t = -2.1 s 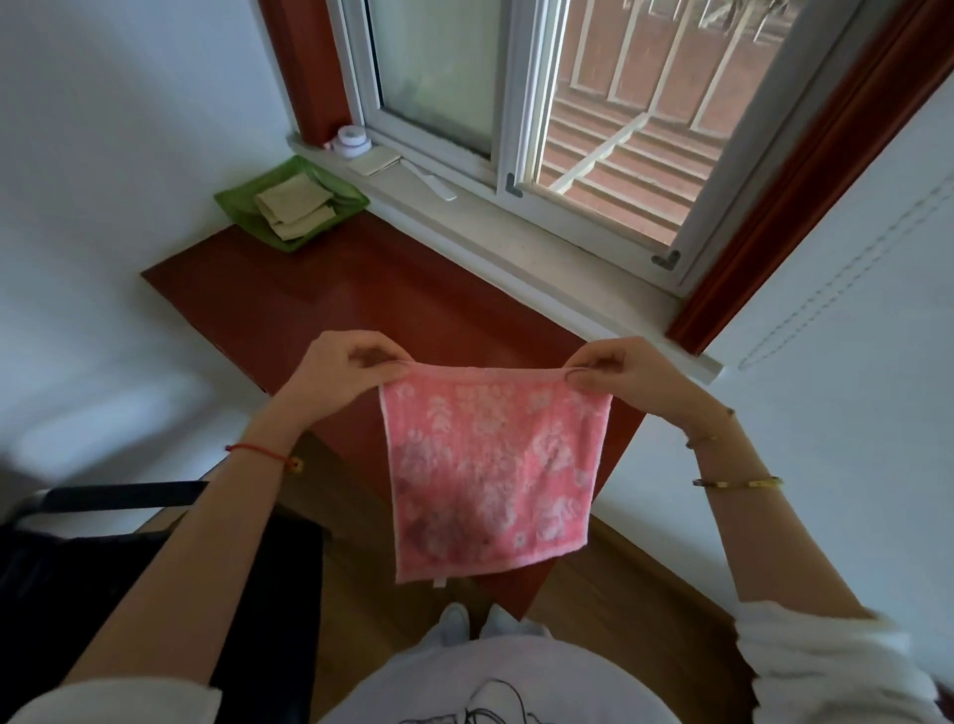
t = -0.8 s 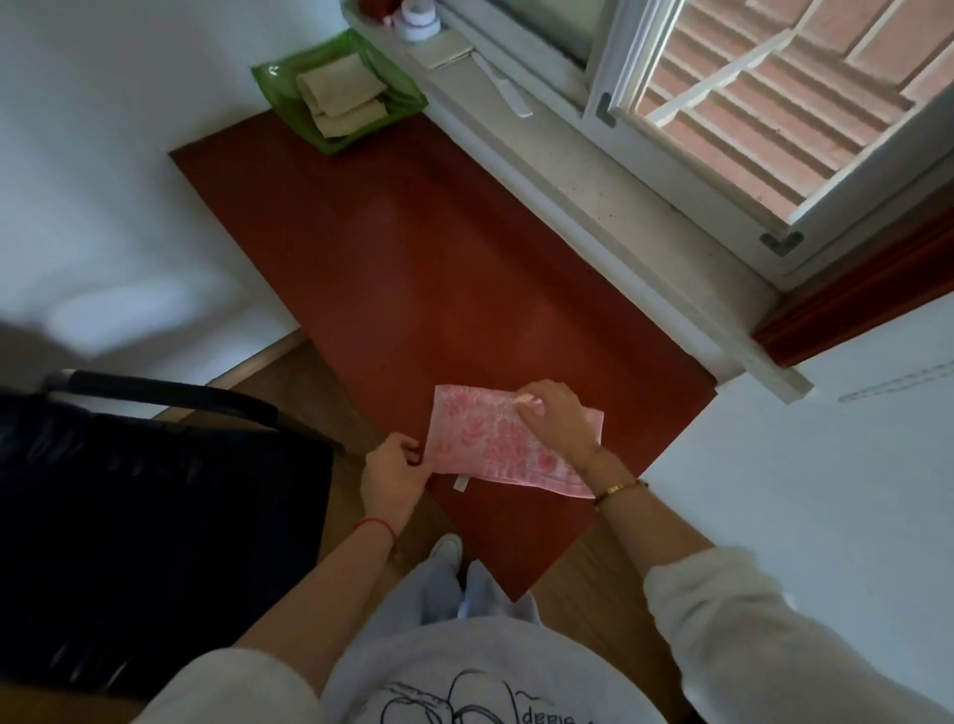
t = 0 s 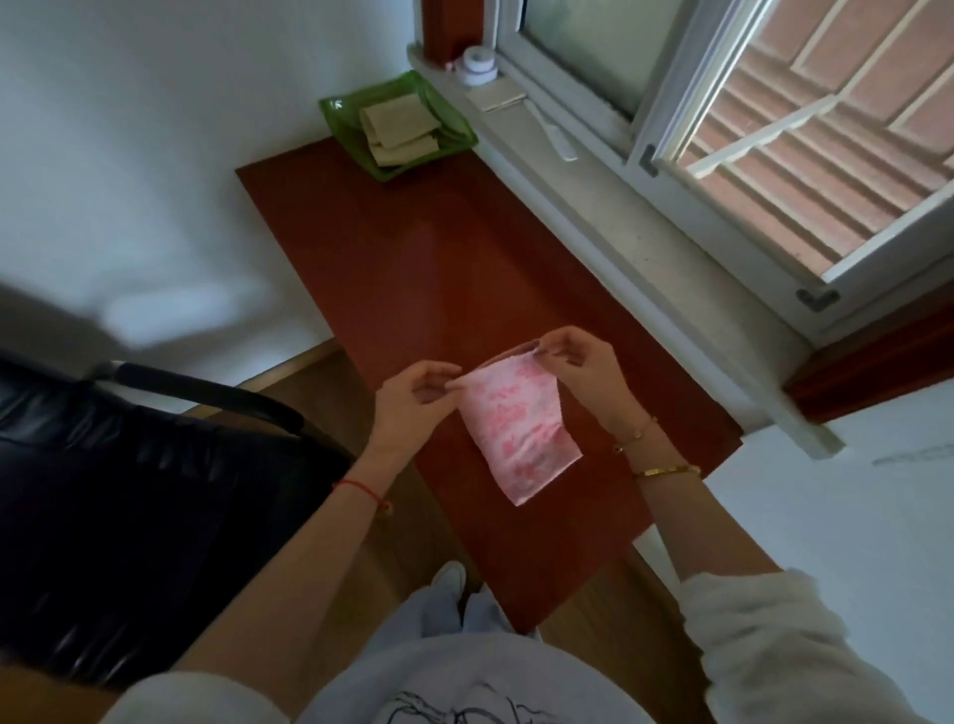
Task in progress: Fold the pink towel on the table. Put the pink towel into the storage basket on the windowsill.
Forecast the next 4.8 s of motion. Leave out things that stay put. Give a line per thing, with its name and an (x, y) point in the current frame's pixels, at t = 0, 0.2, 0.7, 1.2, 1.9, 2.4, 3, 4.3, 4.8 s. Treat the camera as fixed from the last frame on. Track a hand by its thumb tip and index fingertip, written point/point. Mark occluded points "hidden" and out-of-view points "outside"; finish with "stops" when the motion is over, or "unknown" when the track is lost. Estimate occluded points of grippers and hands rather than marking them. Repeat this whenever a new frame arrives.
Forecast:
pink floral towel: (516, 422) (521, 387) (518, 471) (514, 469) (511, 480) (544, 466) outside hidden hidden
left hand: (463, 394)/(458, 375) (474, 362)/(480, 346) (484, 388)/(494, 369) (478, 444)/(485, 436) (481, 440)/(487, 416) (514, 436)/(520, 433) (712, 680)/(727, 675) unknown
right hand: (538, 359)/(539, 351) (573, 356)/(573, 346) (594, 410)/(595, 402) (561, 454)/(562, 451) (561, 450)/(562, 438) (595, 460)/(601, 457) outside unknown

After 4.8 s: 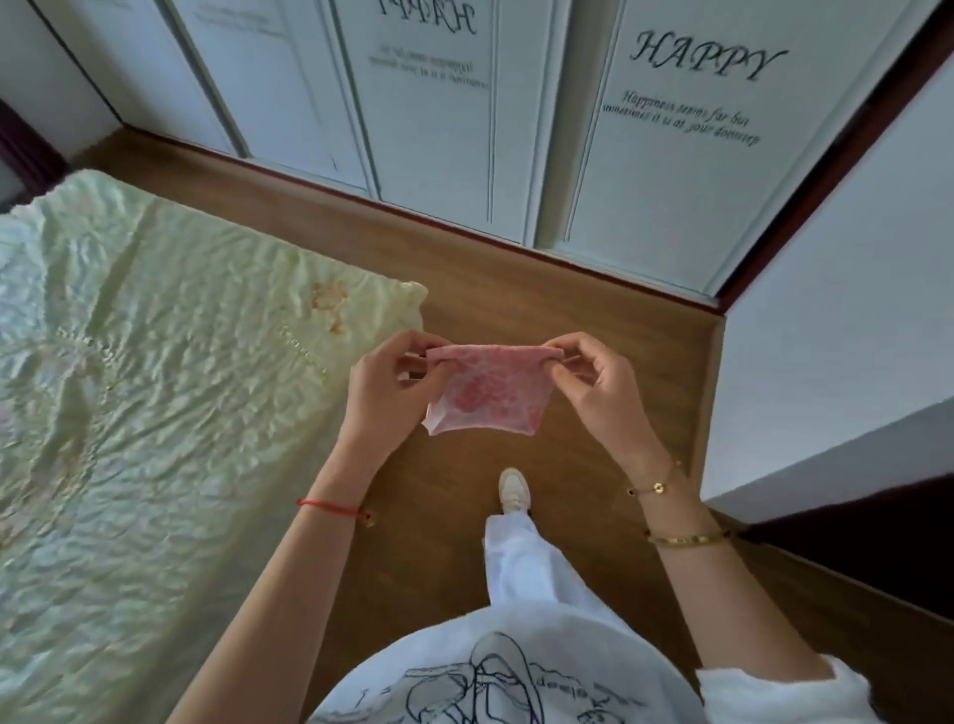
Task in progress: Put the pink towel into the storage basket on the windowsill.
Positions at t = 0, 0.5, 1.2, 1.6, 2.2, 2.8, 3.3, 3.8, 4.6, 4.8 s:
pink floral towel: (487, 388) (484, 154) (376, 20) outside outside outside outside outside outside outside
left hand: (445, 366)/(448, 353) (454, 142)/(452, 130) (354, 13)/(350, 10) outside outside outside outside outside outside outside
right hand: (546, 364)/(538, 356) (520, 133)/(514, 128) (399, 5)/(394, 1) outside outside outside outside outside outside outside

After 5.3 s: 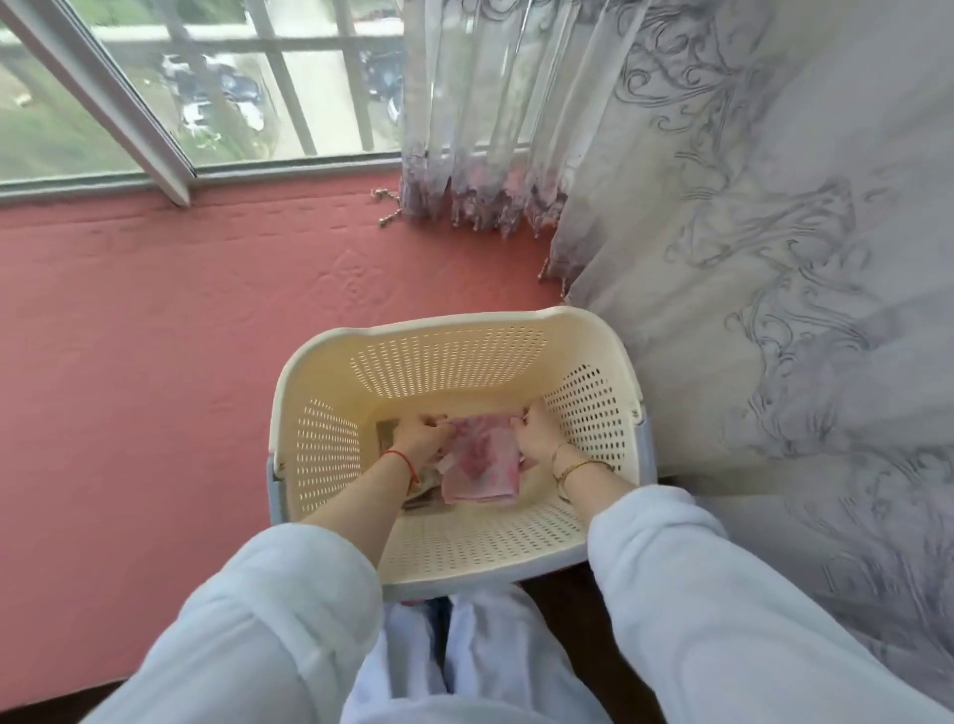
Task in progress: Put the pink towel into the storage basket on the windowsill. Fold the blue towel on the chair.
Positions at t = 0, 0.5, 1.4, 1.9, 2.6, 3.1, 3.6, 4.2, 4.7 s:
left hand: (452, 429)/(449, 426) (433, 433)/(428, 419) (513, 708)/(520, 639) outside outside unknown
right hand: (516, 421)/(518, 419) (514, 427)/(518, 422) outside/(644, 690) outside outside unknown

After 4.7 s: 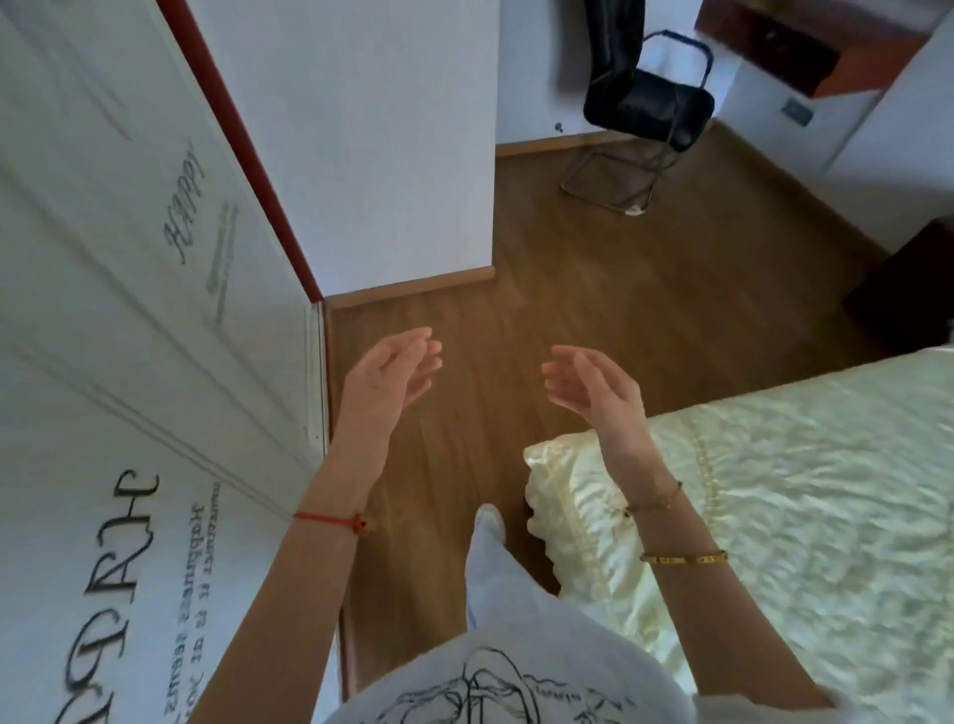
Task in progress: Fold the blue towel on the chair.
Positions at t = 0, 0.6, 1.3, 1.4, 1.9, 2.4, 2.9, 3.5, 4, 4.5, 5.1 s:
left hand: (423, 343)/(435, 335) (456, 93)/(461, 104) (561, 10)/(567, 11) (579, 0)/outside outside outside outside outside outside outside outside
right hand: (575, 358)/(552, 356) (539, 121)/(526, 127) (615, 32)/(606, 35) (632, 18)/(623, 23) outside outside outside outside outside outside outside

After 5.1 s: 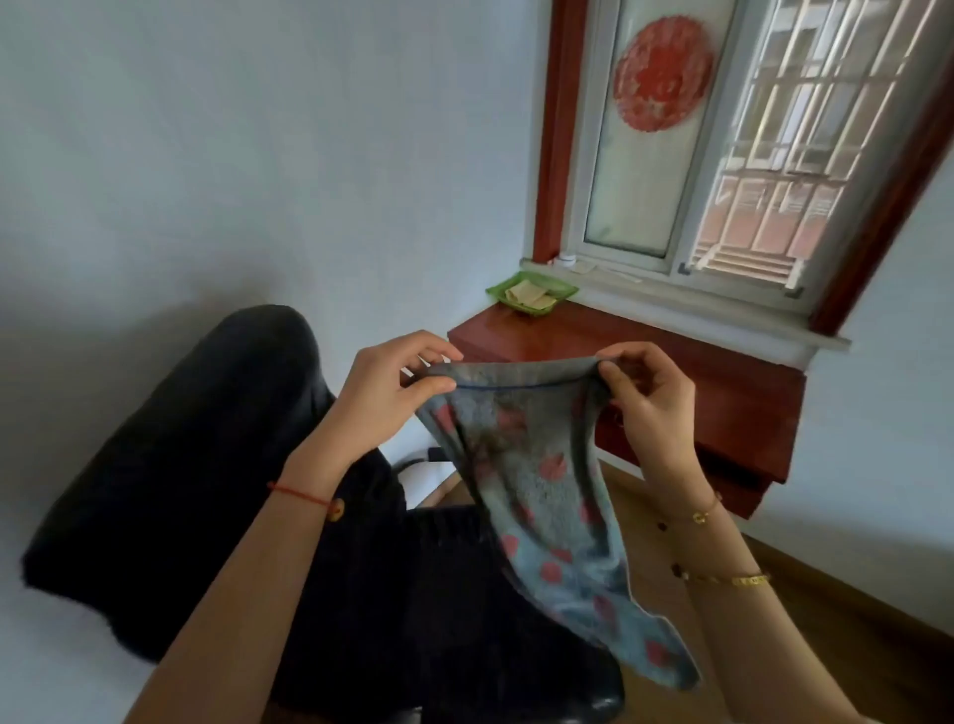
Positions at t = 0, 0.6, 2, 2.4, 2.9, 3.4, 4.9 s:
blue and red polka-dot towel: (540, 493) (785, 448) (721, 342) (710, 367) (704, 377) (695, 394) (698, 395)
left hand: (450, 383)/(458, 362) (732, 363)/(734, 351) (688, 305)/(693, 299) (682, 386)/(689, 380) (668, 368)/(671, 366) (654, 360)/(651, 358) (661, 396)/(648, 394)
right hand: (605, 365)/(601, 359) (892, 373)/(886, 368) (765, 313)/(763, 307) (753, 396)/(751, 390) (748, 380)/(747, 383) (739, 370)/(735, 368) (695, 373)/(689, 373)

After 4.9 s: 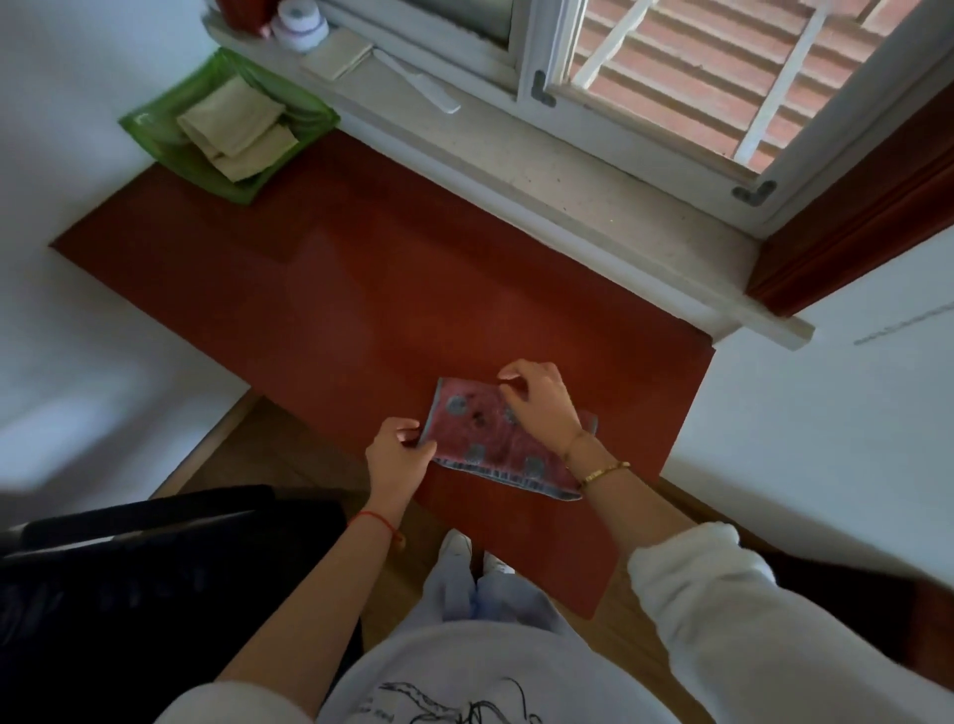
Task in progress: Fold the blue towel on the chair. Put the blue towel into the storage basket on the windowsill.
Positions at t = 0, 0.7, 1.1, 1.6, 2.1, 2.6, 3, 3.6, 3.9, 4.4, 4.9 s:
blue and red polka-dot towel: (499, 437) (510, 443) (540, 428) (556, 479) (544, 475) (539, 478) (548, 501) outside outside hidden hidden
left hand: (432, 442)/(416, 425) (451, 430)/(444, 419) (491, 407)/(495, 380) (520, 417)/(535, 394) (510, 499)/(531, 468) (514, 441)/(511, 407) (524, 470)/(522, 447) outside outside unknown
right hand: (506, 386)/(500, 379) (482, 380)/(482, 377) (579, 371)/(578, 361) (620, 423)/(622, 413) (589, 502)/(584, 494) (575, 445)/(581, 422) (590, 494)/(600, 478) outside outside unknown

